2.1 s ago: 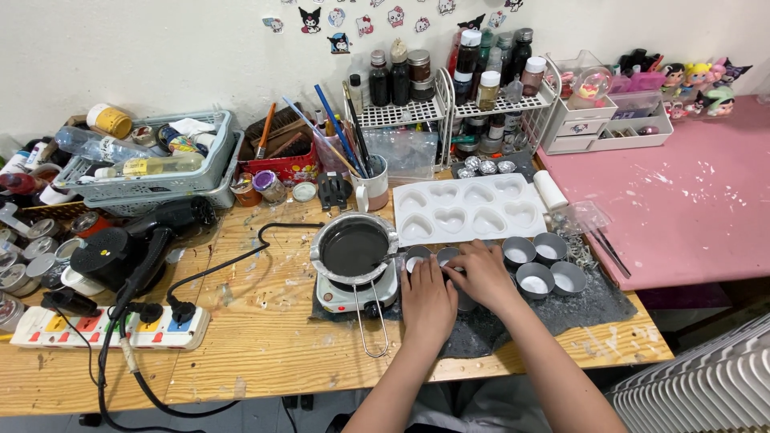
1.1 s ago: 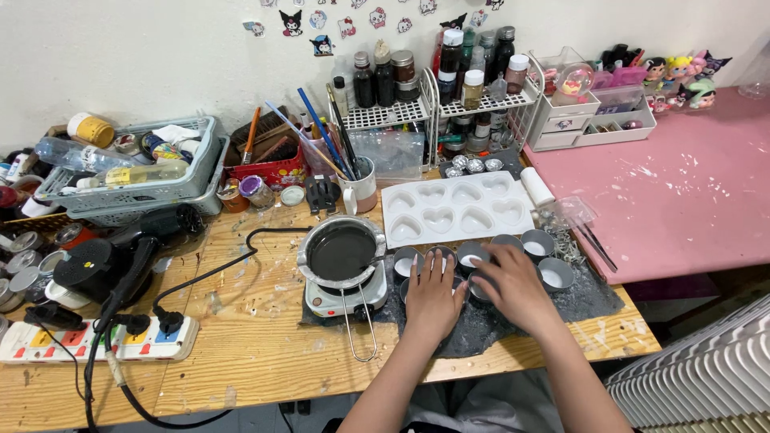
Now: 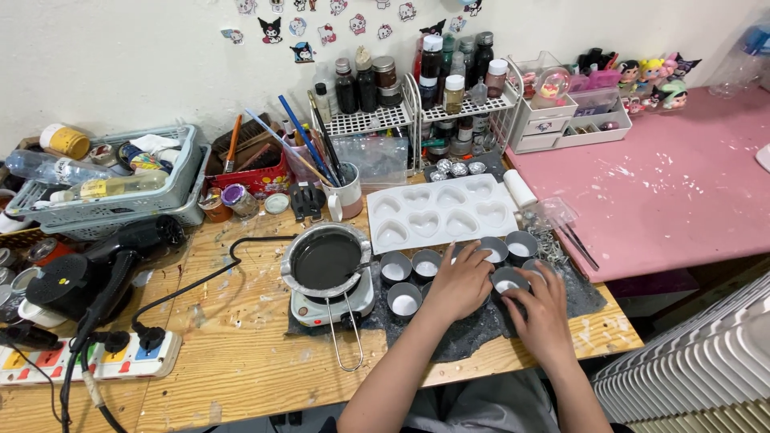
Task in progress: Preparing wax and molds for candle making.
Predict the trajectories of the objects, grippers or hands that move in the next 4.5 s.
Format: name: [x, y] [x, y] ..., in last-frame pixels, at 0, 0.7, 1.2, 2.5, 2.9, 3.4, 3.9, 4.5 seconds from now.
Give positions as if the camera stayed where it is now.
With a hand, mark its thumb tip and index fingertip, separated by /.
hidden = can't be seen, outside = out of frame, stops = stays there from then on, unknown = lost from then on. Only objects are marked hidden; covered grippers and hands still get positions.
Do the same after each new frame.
small round gray tin: [538, 271] [539, 272] [535, 277] hidden [529, 286] stops
left hand: [487, 281]/[488, 271] [488, 283]/[488, 269] [502, 280]/[498, 260] [511, 326]/[483, 270] [354, 336]/[390, 330] [339, 329]/[371, 328] [343, 332]/[362, 334] [339, 333]/[363, 340]
right hand: [507, 301]/[510, 294] [522, 293]/[526, 278] [533, 295]/[535, 285] [514, 291]/[516, 256] [425, 301]/[423, 271] [350, 262]/[343, 257] [342, 261]/[336, 253] [345, 257]/[344, 252]

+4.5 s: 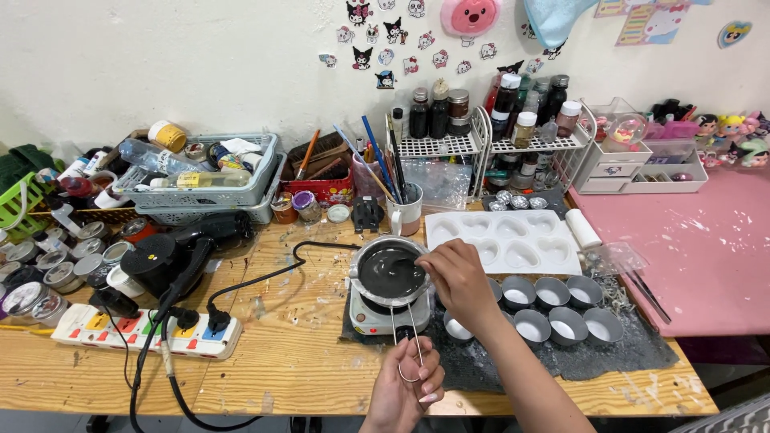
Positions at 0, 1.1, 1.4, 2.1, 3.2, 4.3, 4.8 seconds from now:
metal spoon: [407, 266] [401, 283] [408, 274] [409, 268] [406, 287] [399, 272] [415, 271]
left hand: [404, 339]/[428, 350] [414, 320]/[410, 335] [418, 322]/[410, 337] [414, 321]/[411, 333] [406, 319]/[411, 331] stops
right hand: [425, 266]/[423, 261] [414, 285]/[413, 282] [424, 276]/[423, 271] [426, 277]/[421, 268] [430, 298]/[425, 288] [418, 292]/[413, 279] [437, 292]/[433, 282]

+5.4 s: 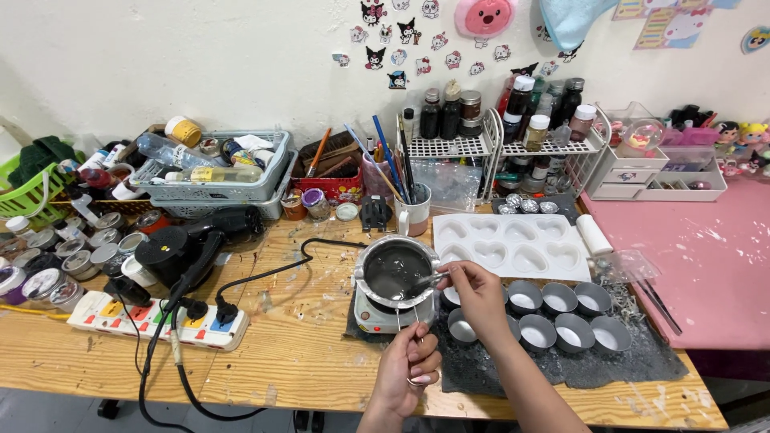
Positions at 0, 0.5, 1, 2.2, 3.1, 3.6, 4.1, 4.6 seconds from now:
metal spoon: [428, 280] [426, 257] [426, 285] [411, 280] [407, 290] [411, 301] [419, 281] [442, 284]
right hand: [451, 268]/[439, 270] [456, 258]/[446, 253] [448, 276]/[437, 278] [450, 287]/[436, 284] [431, 308]/[424, 301] [429, 314]/[422, 304] [466, 277]/[451, 276] [497, 279]/[479, 280]

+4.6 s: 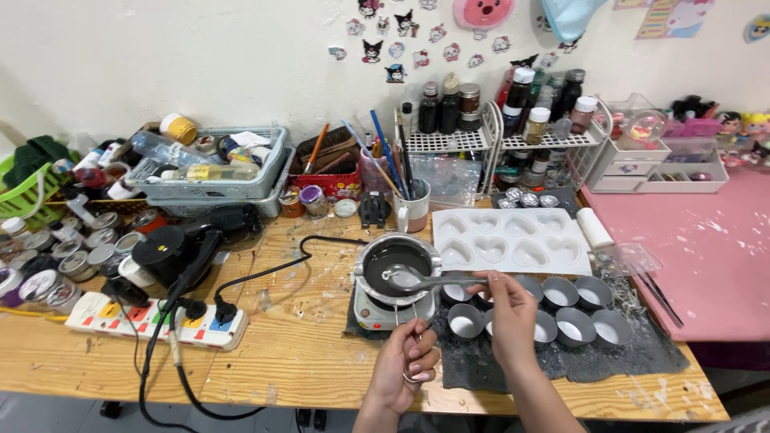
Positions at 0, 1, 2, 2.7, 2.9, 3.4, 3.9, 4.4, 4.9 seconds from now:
metal spoon: [438, 280] [641, 286] [414, 265] [422, 270] [414, 267] [420, 267] [415, 269] [415, 260] [417, 267]
right hand: [494, 275]/[475, 275] [695, 321]/[685, 319] [449, 247]/[436, 250] [444, 259]/[430, 262] [457, 252]/[441, 254] [441, 259]/[434, 263] [460, 249]/[443, 255] [431, 264]/[422, 257] [446, 256]/[440, 257]

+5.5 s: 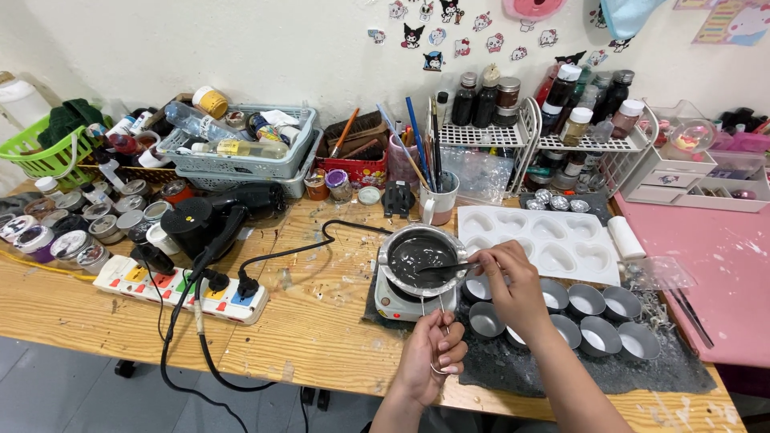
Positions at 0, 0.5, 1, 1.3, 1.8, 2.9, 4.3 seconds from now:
metal spoon: [448, 268] [448, 274] [444, 259] [449, 262] [442, 262] [459, 243] [424, 241]
left hand: [435, 310]/[446, 325] [436, 311]/[447, 325] [439, 310]/[450, 322] [443, 309]/[452, 322] [442, 308]/[450, 322] [440, 310]/[447, 323] [406, 295]/[432, 317]
right hand: [482, 259]/[474, 259] [465, 273]/[457, 266] [458, 269]/[452, 259] [476, 261]/[472, 258] [467, 263]/[459, 259] [473, 251]/[468, 241] [444, 243]/[434, 234]

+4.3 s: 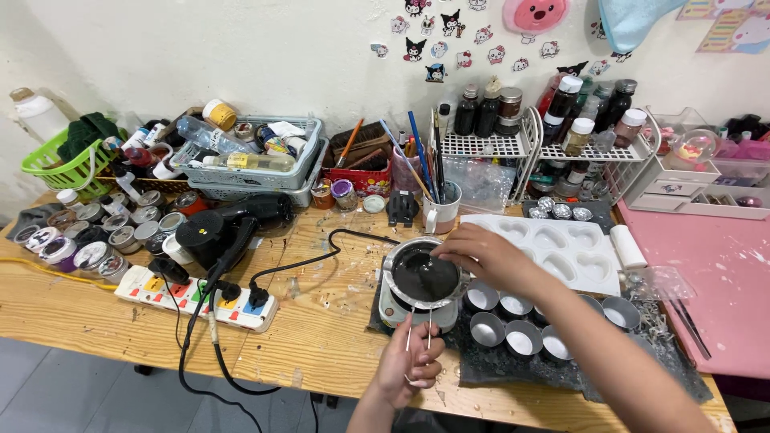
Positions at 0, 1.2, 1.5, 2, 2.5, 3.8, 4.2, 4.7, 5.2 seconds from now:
metal spoon: [426, 260] [441, 254] [450, 272] [450, 262] [486, 235] [499, 268] [495, 266] [501, 272] [502, 280]
left hand: [408, 312]/[434, 333] [405, 312]/[424, 335] [404, 311]/[424, 334] [407, 313]/[427, 334] [398, 302]/[414, 329] [393, 304]/[408, 327] [395, 305]/[408, 329] [398, 309]/[411, 331] [401, 309]/[413, 331]
right hand: [445, 263]/[436, 253] [480, 259]/[452, 253] [472, 272]/[466, 266] [473, 264]/[465, 257] [531, 233]/[517, 232] [550, 289]/[534, 280] [550, 285]/[533, 277] [552, 295]/[537, 285] [552, 303]/[538, 293]

